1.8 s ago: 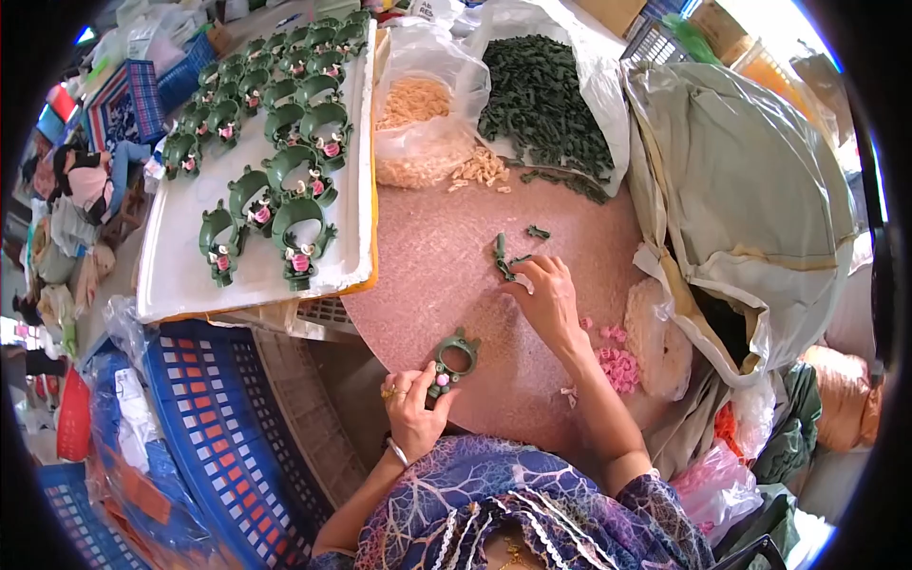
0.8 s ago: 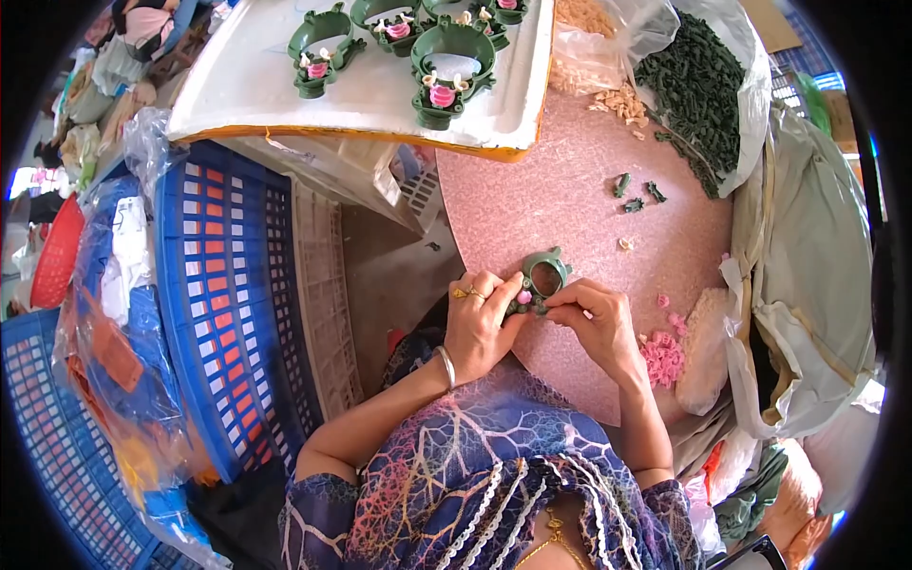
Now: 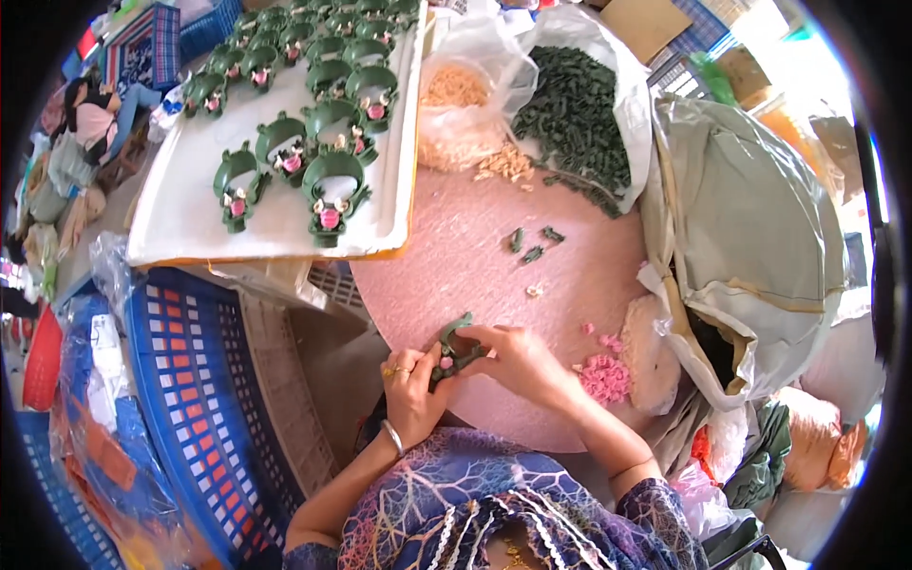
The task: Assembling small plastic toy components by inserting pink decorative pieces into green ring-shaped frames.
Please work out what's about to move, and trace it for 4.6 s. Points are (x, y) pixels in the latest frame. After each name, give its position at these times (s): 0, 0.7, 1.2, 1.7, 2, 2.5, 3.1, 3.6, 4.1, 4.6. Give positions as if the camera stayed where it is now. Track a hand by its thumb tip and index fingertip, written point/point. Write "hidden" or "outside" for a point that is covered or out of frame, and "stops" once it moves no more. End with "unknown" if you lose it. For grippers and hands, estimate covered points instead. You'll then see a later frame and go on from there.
green ring frame with pink decoration: (456, 346) (464, 340) (463, 343) (462, 344) (465, 353) (466, 340) (422, 280) (234, 88) hidden hidden
small green plastic piece: (516, 239) (493, 291) (460, 342) hidden hidden hidden hidden hidden hidden hidden
left hand: (452, 377)/(439, 346) (459, 374)/(445, 342) (462, 374)/(447, 341) (465, 375)/(449, 342) (465, 375)/(452, 344) (456, 374)/(450, 348) (378, 308)/(378, 288) (218, 101)/(222, 100) (218, 110)/(213, 126) (396, 318)/(406, 305)
right hand: (473, 358)/(467, 337) (494, 282)/(477, 272) (477, 341)/(470, 338) (466, 347)/(466, 341) (457, 342)/(462, 333) (520, 312)/(522, 295) (533, 337)/(531, 333) (531, 336)/(532, 332) (531, 347)/(529, 344) (580, 322)/(588, 302)

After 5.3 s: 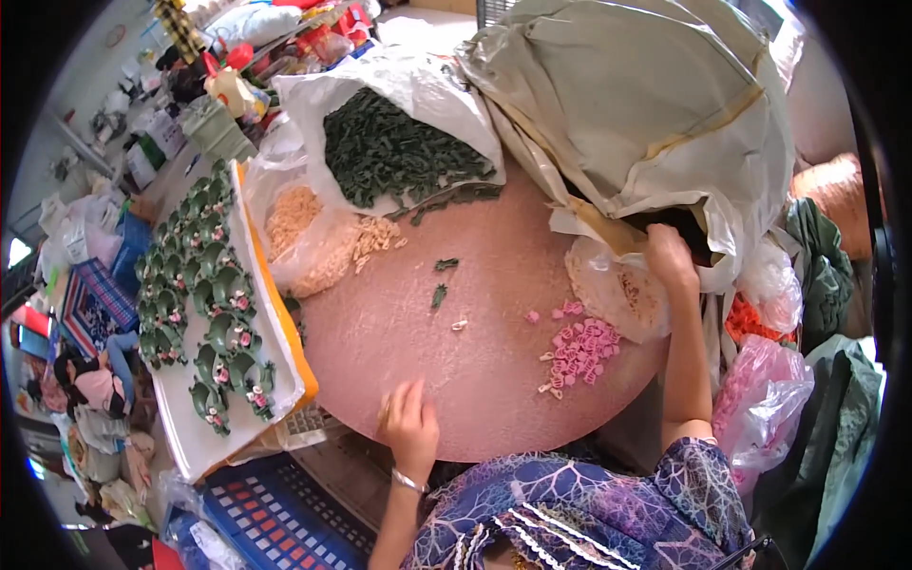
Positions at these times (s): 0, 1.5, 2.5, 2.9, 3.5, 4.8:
left hand: (428, 400)/(419, 379) (508, 350)/(506, 328) (574, 391)/(558, 331) (586, 383)/(562, 329) (426, 324)/(408, 297) (427, 335)/(403, 314)
right hand: (652, 239)/(651, 237) (644, 196)/(654, 183) (616, 179)/(626, 163) (645, 186)/(652, 164) (512, 254)/(506, 245) (561, 172)/(568, 154)

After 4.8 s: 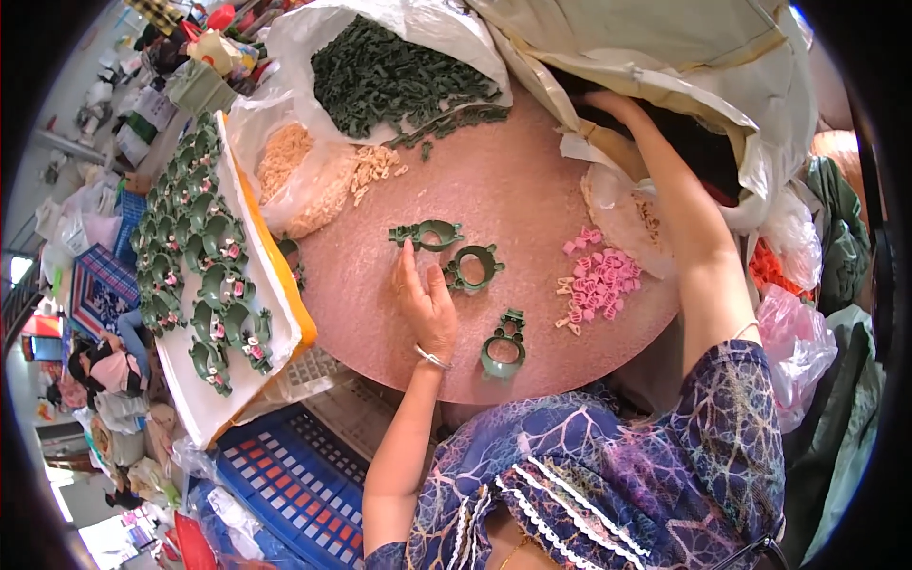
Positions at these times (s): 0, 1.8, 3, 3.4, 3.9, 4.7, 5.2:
left hand: (432, 264)/(406, 243) (435, 295)/(391, 270) (480, 306)/(444, 259) (454, 310)/(399, 271) (478, 349)/(429, 301) (483, 339)/(450, 297) (462, 327)/(424, 296)
right hand: (571, 96)/(577, 79) (644, 83)/(636, 79) (607, 99)/(609, 66) (488, 271)/(449, 240) (651, 150)/(652, 150) (635, 112)/(642, 94) (589, 151)/(586, 127)

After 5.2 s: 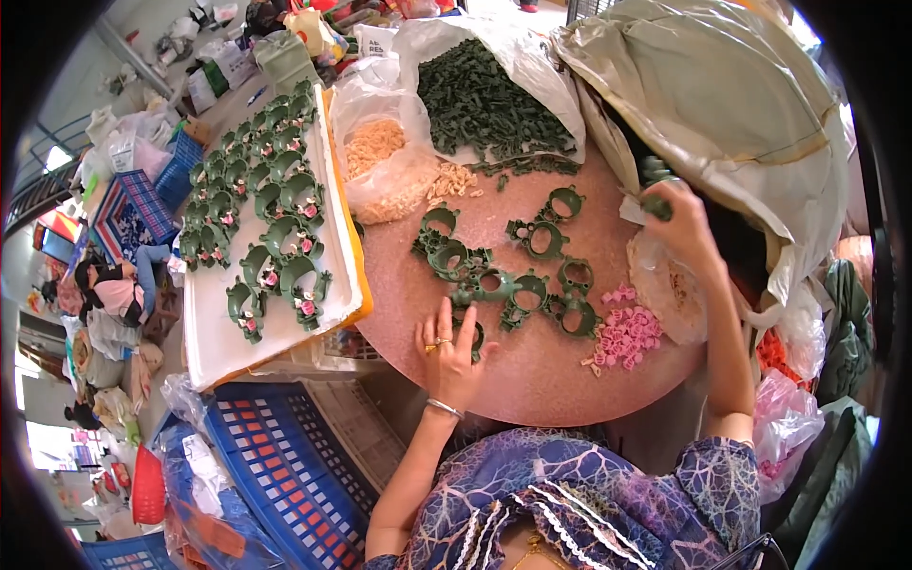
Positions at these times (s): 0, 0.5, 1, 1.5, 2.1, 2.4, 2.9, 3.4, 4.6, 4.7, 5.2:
green ring frame: (436, 228) (436, 228) (436, 228) (436, 228) (421, 230) (419, 232) (412, 240) (405, 248) (389, 257) stops
green ring frame: (452, 259) (452, 259) (452, 259) (453, 252) (473, 253) (475, 249) (448, 244) stops
green ring frame: hidden hidden hidden hidden (506, 233) (502, 204) (519, 203) (487, 209) (451, 215) stops
green ring frame: hidden hidden hidden hidden hidden hidden hidden hidden (530, 223) (514, 223) (508, 223)
green ring frame: (469, 333) (466, 329) (492, 341) (441, 315) (456, 314) stops
left hand: (497, 346)/(472, 308) (499, 357)/(447, 299) (483, 373)/(487, 348) (470, 337)/(435, 306) (434, 261)/(429, 242) (484, 272)/(469, 254) (448, 225)/(466, 217) (416, 267)/(418, 249) (465, 250)/(461, 238) (458, 250)/(459, 239) (555, 265)/(546, 233)
right hand: (645, 218)/(647, 197) (555, 294)/(537, 241) (513, 267)/(490, 261) (459, 274)/(462, 252) (531, 217)/(519, 216) (538, 199)/(524, 192) (531, 203)/(518, 198) (458, 233)/(452, 227) (510, 275)/(495, 264) (502, 274)/(482, 263) (559, 191)/(567, 185)

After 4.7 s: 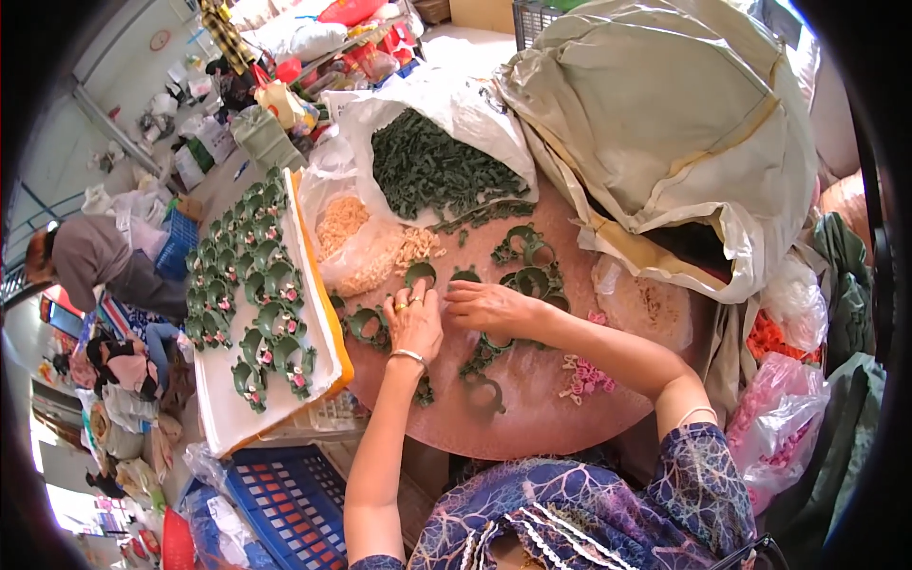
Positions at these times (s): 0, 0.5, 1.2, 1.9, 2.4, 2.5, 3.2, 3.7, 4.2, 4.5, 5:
green ring frame: hidden (520, 248) (477, 251) stops
green ring frame: hidden hidden hidden (532, 263) (520, 269) (523, 266) (536, 236) stops
green ring frame: hidden (550, 340) (550, 340) (550, 340) (550, 340) (550, 340) (560, 346) (540, 359) (537, 361) (537, 354) (537, 306)
green ring frame: hidden hidden (431, 294) (433, 327) (449, 330) stops
green ring frame: hidden hidden (560, 313) (560, 313) (560, 313) (560, 313) (560, 313) (564, 282) (461, 305) (433, 340) (498, 446)
left hand: (432, 308)/(432, 298) (525, 306)/(511, 277) (436, 312)/(435, 316) (445, 346)/(431, 342) (470, 359)/(457, 349) (483, 364)/(469, 352) (543, 366)/(553, 347) (519, 366)/(522, 358) (481, 333)/(473, 314) (448, 372)/(440, 352) (509, 470)/(501, 448)
right hand: (474, 325)/(453, 319) (520, 233)/(528, 225) (510, 267)/(521, 246) (532, 274)/(533, 252) (524, 276)/(521, 244) (528, 281)/(524, 249) (548, 281)/(547, 265) (563, 287)/(543, 268) (556, 338)/(512, 305) (563, 349)/(531, 321) (535, 315)/(551, 303)

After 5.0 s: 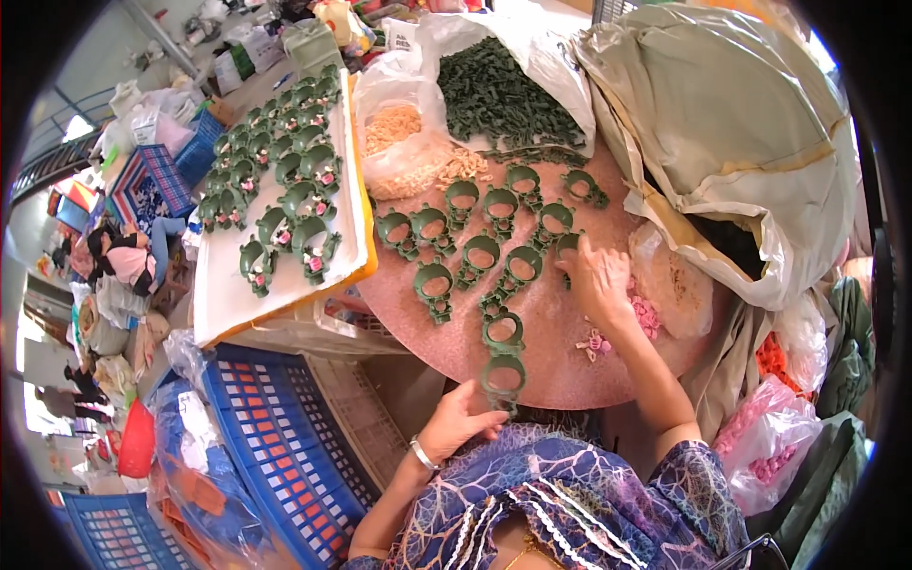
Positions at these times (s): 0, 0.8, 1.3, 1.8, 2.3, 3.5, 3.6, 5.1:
green ring frame: (502, 385) (495, 407) (541, 349) (542, 316) (529, 319) (526, 334) (527, 334) (535, 341)
left hand: (506, 413)/(502, 389) (479, 426)/(483, 401) (538, 384)/(523, 358) (542, 343)/(532, 322) (531, 359)/(524, 319) (527, 373)/(520, 336) (527, 373)/(521, 336) (536, 376)/(525, 340)
right hand: (565, 262)/(582, 255) (478, 312)/(471, 313) (631, 320)/(629, 310) (595, 343)/(596, 327) (544, 353)/(535, 335) (581, 349)/(580, 338) (581, 347)/(580, 337) (549, 353)/(558, 342)

